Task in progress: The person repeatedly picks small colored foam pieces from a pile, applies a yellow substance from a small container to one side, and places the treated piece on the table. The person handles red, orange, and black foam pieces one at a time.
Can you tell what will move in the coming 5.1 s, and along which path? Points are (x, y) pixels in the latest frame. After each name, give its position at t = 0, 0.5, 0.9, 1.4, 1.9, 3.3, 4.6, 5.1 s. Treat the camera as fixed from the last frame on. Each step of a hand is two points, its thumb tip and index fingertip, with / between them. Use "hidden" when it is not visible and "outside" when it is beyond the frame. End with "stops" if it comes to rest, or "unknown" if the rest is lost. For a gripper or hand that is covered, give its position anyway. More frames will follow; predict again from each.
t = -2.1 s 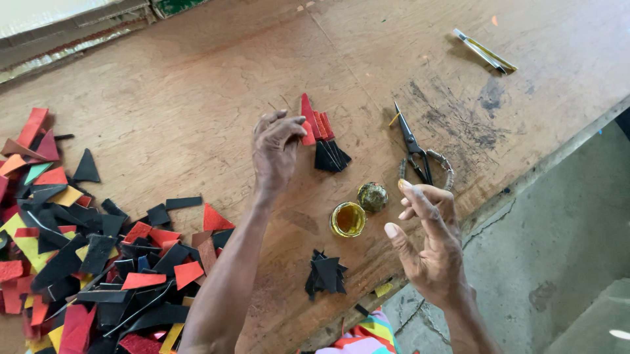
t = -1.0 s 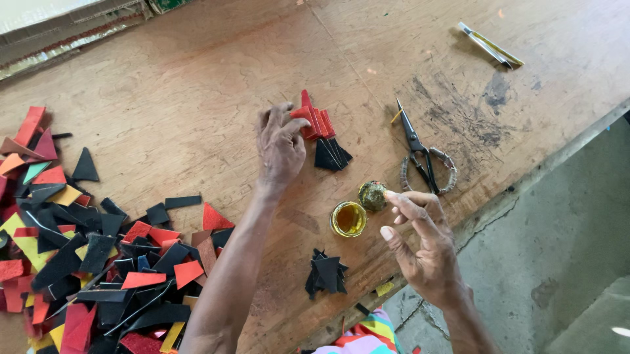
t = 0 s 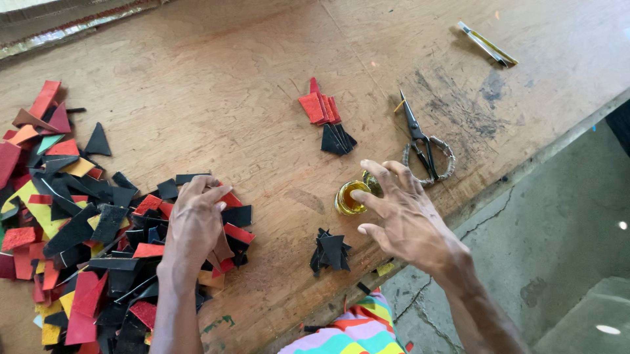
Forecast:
red-orange triangular foam piece: (229, 200) (222, 186) (233, 184) (294, 218) (297, 228) (300, 227) (296, 221) (295, 217)
left hand: (223, 204)/(230, 187) (216, 188)/(218, 178) (228, 181)/(221, 165) (284, 224)/(289, 200) (289, 231)/(293, 206) (295, 230)/(298, 206) (288, 222)/(286, 200) (297, 220)/(284, 198)
right hand: (365, 233)/(354, 196) (365, 231)/(362, 205) (388, 225)/(407, 181) (321, 269)/(317, 201) (321, 269)/(312, 204) (341, 224)/(310, 214) (392, 224)/(405, 195) (348, 251)/(352, 208)

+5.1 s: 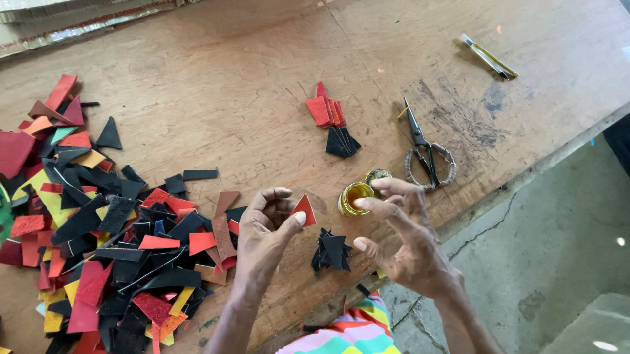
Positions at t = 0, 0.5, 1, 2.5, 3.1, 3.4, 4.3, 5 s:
red-orange triangular foam piece: (304, 211) (311, 225) (308, 221) (298, 209) (289, 197) (306, 142) (317, 112) (317, 112)
brown tapered foam piece: (226, 201) (226, 201) (226, 201) (226, 201) (226, 201) (226, 201) (226, 201) (241, 194)
left hand: (303, 216)/(291, 194) (307, 226)/(305, 200) (302, 219)/(301, 208) (293, 208)/(277, 184) (286, 196)/(276, 177) (297, 146)/(301, 143) (287, 142)/(300, 113) (241, 201)/(226, 185)
right hand: (354, 247)/(360, 205) (339, 267)/(337, 208) (333, 273)/(331, 213) (373, 193)/(394, 144) (380, 203)/(398, 154) (385, 207)/(402, 163) (392, 216)/(402, 178) (362, 228)/(358, 196)

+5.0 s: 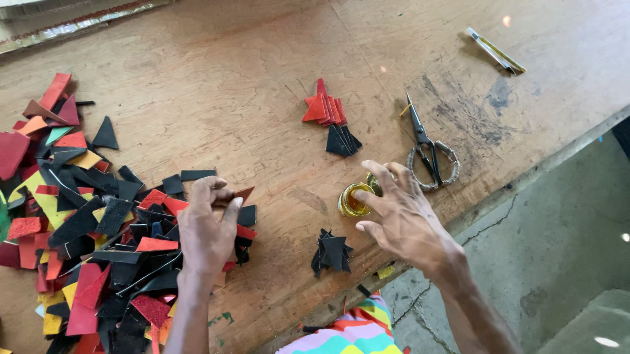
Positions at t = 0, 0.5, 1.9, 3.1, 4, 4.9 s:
brown tapered foam piece: (239, 196) (292, 212) (322, 225) (316, 214) (316, 216) (303, 164)
left hand: (239, 202)/(224, 186) (283, 218)/(284, 201) (313, 223)/(316, 203) (308, 220)/(306, 203) (309, 222)/(309, 206) (300, 168)/(302, 161)
right hand: (361, 229)/(357, 197) (370, 238)/(369, 213) (347, 227)/(329, 205) (386, 237)/(394, 200) (338, 251)/(323, 233) (383, 195)/(394, 156)

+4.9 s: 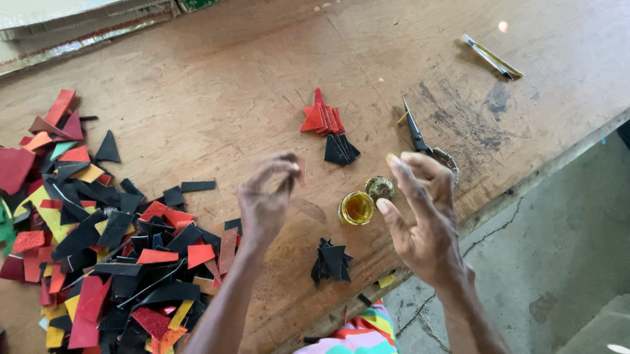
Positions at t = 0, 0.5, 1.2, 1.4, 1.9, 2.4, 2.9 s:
brown tapered foam piece: (299, 171) (308, 110) stops
brown foam strip: (228, 249) (228, 249) (228, 249) (228, 249) (226, 240) (252, 234) (298, 228)
left hand: (296, 175)/(298, 169) (312, 123)/(315, 113) (296, 133)/(301, 102) (249, 140)/(241, 125) (241, 245)/(218, 239) (250, 231)/(245, 220) (291, 232)/(292, 207)
right hand: (379, 201)/(388, 163) (417, 222)/(434, 185) (396, 225)/(412, 183) (393, 229)/(408, 184) (363, 242)/(358, 207) (356, 237)/(353, 210) (376, 251)/(378, 228)

